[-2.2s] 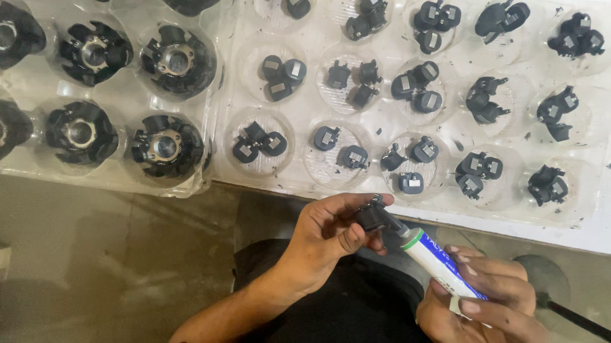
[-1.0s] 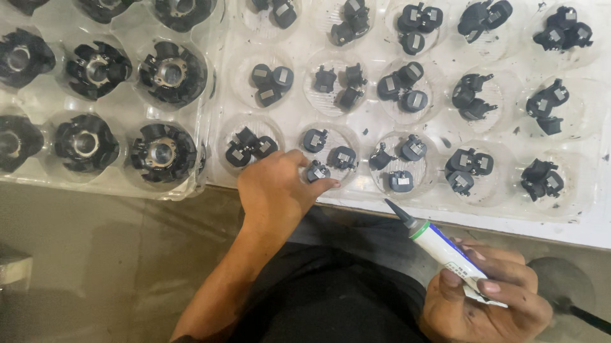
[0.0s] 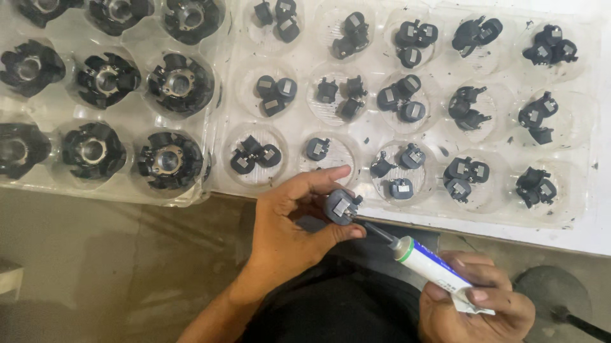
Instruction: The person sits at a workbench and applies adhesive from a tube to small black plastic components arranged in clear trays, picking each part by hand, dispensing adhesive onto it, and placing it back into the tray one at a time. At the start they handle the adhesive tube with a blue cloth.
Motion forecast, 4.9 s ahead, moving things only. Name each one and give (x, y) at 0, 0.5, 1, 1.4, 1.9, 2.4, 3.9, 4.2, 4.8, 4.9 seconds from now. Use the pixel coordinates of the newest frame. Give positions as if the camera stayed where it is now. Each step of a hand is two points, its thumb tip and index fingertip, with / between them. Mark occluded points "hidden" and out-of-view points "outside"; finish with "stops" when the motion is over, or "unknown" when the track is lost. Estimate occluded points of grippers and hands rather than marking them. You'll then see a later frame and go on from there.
white and blue adhesive tube: (427, 266) (424, 266) (420, 267) (420, 268) (454, 262) (439, 261) (481, 262) (480, 261) (534, 271) (531, 271)
small black plastic component: (341, 206) (349, 209) (352, 209) (350, 205) (364, 215) (368, 217) (350, 159) (346, 170) stops
small black plastic component: (383, 166) (383, 166) (383, 166) (383, 166) (383, 166) (383, 166) (383, 166) (383, 166) (384, 184) (384, 187)
left hand: (357, 225)/(350, 175) (349, 224)/(354, 184) (354, 228)/(358, 185) (354, 225)/(355, 182) (367, 235)/(370, 194) (359, 232)/(373, 200) (351, 177)/(351, 145) (348, 180)/(341, 161) (387, 171)/(396, 164) (392, 170)/(400, 161)
right hand: (439, 277)/(484, 290) (433, 271)/(474, 293) (413, 283)/(460, 297) (415, 281)/(463, 299) (457, 273)/(498, 278) (435, 275)/(481, 279) (508, 270)/(551, 298) (519, 272)/(559, 297) (548, 289)/(584, 311) (550, 291)/(587, 313)

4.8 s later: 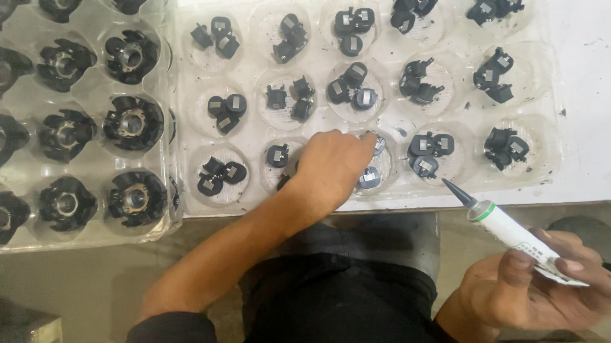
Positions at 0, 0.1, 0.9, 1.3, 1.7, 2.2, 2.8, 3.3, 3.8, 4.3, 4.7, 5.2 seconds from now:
white and blue adhesive tube: (509, 232) (506, 233) (453, 256) (440, 256) (429, 261) (433, 265) (439, 256) (443, 255) (439, 256) (534, 251) (547, 253) (570, 267)
small black plastic component: (343, 175) (343, 179) (346, 207) (350, 206) (352, 207) (350, 207) (359, 210) (366, 218) (359, 218) (348, 156) stops
small black plastic component: (364, 98) (364, 98) (364, 98) (364, 98) (364, 98) (364, 98) (364, 98) (364, 98) (364, 98) (364, 98) (364, 98) (370, 143)
left hand: (353, 161)/(359, 152) (359, 158)/(364, 149) (360, 220)/(335, 186) (355, 219)/(349, 181) (352, 222)/(350, 184) (353, 224)/(348, 184) (364, 231)/(357, 188) (357, 237)/(365, 203) (346, 226)/(370, 205) (351, 172)/(351, 143) (352, 170)/(349, 140) (365, 91)/(372, 91)
right hand: (523, 249)/(564, 265) (526, 250)/(567, 266) (460, 255)/(504, 273) (449, 261)/(491, 276) (424, 275)/(470, 288) (426, 273)/(464, 282) (436, 264)/(477, 279) (447, 250)/(478, 276) (434, 261)/(476, 278) (542, 260)/(573, 271) (557, 269)/(586, 278) (584, 282)/outside

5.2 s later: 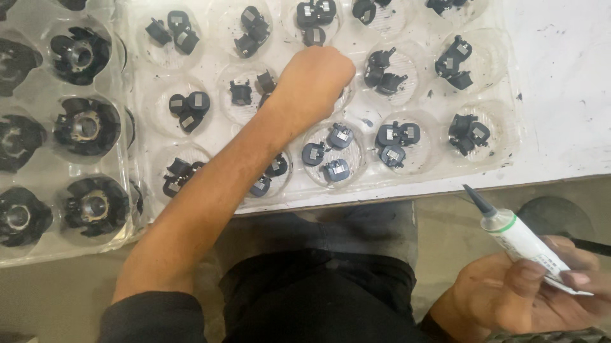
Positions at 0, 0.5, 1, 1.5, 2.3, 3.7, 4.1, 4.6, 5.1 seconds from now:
white and blue adhesive tube: (525, 245) (446, 254) (419, 252) (421, 254) (432, 254) (468, 228) (467, 225) (476, 230) (458, 237)
small black plastic component: (334, 134) (343, 193) (339, 199) (337, 197) (349, 216) (332, 97) stops
small black plastic component: (302, 84) (302, 84) (302, 84) (302, 84) (302, 84) hidden (306, 80) (317, 90) (345, 184)
left hand: (331, 84)/(337, 83) (355, 209)/(345, 170) (338, 215)/(343, 176) (342, 217)/(343, 173) (348, 234)/(354, 195) (326, 105)/(333, 85) (310, 93)/(301, 66) (328, 108)/(319, 94) (362, 206)/(345, 161)
right hand: (538, 258)/(574, 269) (452, 258)/(496, 264) (419, 258)/(456, 276) (414, 260)/(456, 283) (439, 244)/(461, 264) (484, 227)/(524, 247) (481, 229)/(523, 248) (473, 237)/(486, 235) (450, 222)/(474, 216)

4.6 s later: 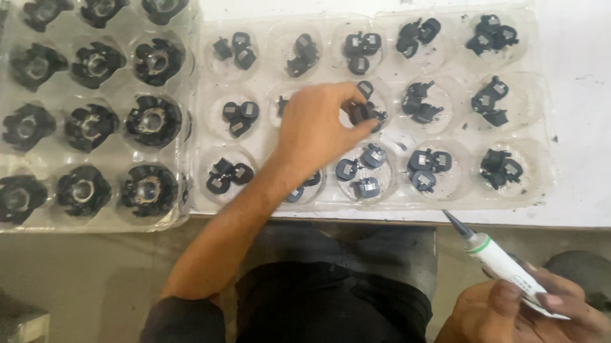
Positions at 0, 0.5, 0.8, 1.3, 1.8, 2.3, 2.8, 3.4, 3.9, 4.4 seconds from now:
white and blue adhesive tube: (502, 267) (482, 273) (465, 275) (442, 270) (439, 274) (438, 270) (448, 271) (443, 265) (459, 262) (447, 259)
small black plastic component: (358, 113) (376, 202) (374, 212) (370, 214) (368, 214) (367, 208) (383, 227) (375, 222) (353, 158) (349, 114)
left hand: (367, 130)/(360, 117) (391, 223)/(380, 179) (382, 223)/(381, 192) (369, 228)/(374, 193) (367, 233)/(372, 195) (368, 227)/(367, 188) (378, 242)/(385, 208) (364, 233)/(378, 209) (360, 174)/(355, 140) (351, 130)/(331, 103)
right hand: (499, 274)/(512, 273) (475, 257)/(501, 254) (459, 289)/(499, 286) (440, 279)/(482, 294) (433, 283)/(471, 301) (433, 278)/(471, 298) (447, 267)/(486, 293) (439, 266)/(484, 291) (453, 263)/(495, 291) (444, 264)/(488, 284)

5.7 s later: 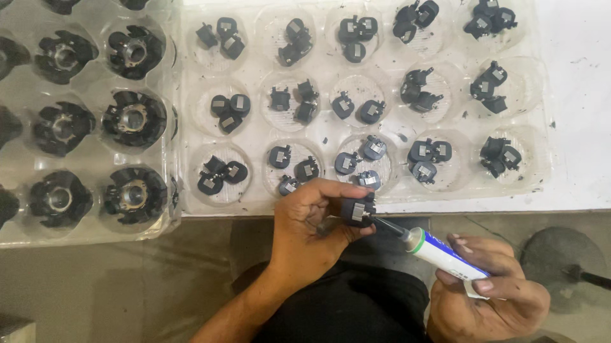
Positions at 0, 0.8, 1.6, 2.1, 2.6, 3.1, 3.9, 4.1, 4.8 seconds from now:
white and blue adhesive tube: (442, 256) (436, 263) (438, 263) (453, 262) (444, 255) (446, 246) (473, 247) (479, 247) (508, 262)
small black plastic component: (358, 211) (364, 210) (364, 206) (380, 218) (377, 218) (376, 209) (361, 78) stops
small black plastic component: (426, 101) (426, 101) (426, 101) (426, 101) (426, 101) (426, 101) (426, 101) (426, 101) (450, 112)
left hand: (367, 224)/(361, 192) (366, 231)/(369, 188) (370, 225)/(366, 185) (375, 235)/(382, 201) (368, 231)/(380, 203) (372, 219)/(382, 191) (343, 74)/(351, 71) (358, 67)/(366, 67) (441, 129)/(440, 106)
right hand: (446, 265)/(486, 282) (435, 274)/(475, 292) (435, 273)/(474, 292) (452, 256)/(492, 286) (442, 252)/(483, 278) (456, 251)/(492, 274) (481, 257)/(509, 281) (484, 256)/(513, 281) (517, 271)/(551, 293)

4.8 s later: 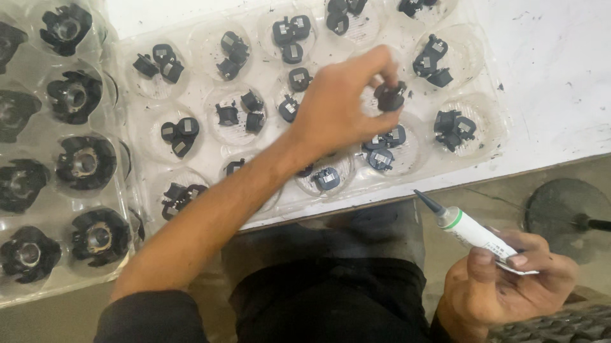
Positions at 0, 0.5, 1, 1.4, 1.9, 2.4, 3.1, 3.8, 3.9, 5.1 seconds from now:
white and blue adhesive tube: (472, 234) (431, 261) (414, 258) (404, 253) (405, 254) (405, 245) (403, 245) (459, 227) (456, 230) (436, 224)
small black plastic component: (389, 96) (313, 203) (316, 216) (323, 214) (322, 212) (327, 212) (334, 218) (323, 131) (347, 94) (398, 87)
left hand: (386, 114)/(378, 92) (324, 219)/(305, 187) (322, 228)/(310, 193) (325, 232)/(320, 189) (327, 230)/(319, 189) (331, 230)/(325, 188) (323, 238)/(332, 202) (330, 147)/(318, 112) (348, 112)/(346, 78) (376, 72)/(383, 63)
right hand: (479, 242)/(516, 258) (428, 271)/(470, 278) (407, 271)/(447, 277) (405, 266)/(439, 277) (404, 261)/(439, 276) (404, 253)/(443, 268) (400, 245)/(440, 263) (457, 236)/(496, 252) (459, 239)/(492, 258) (443, 236)/(473, 250)

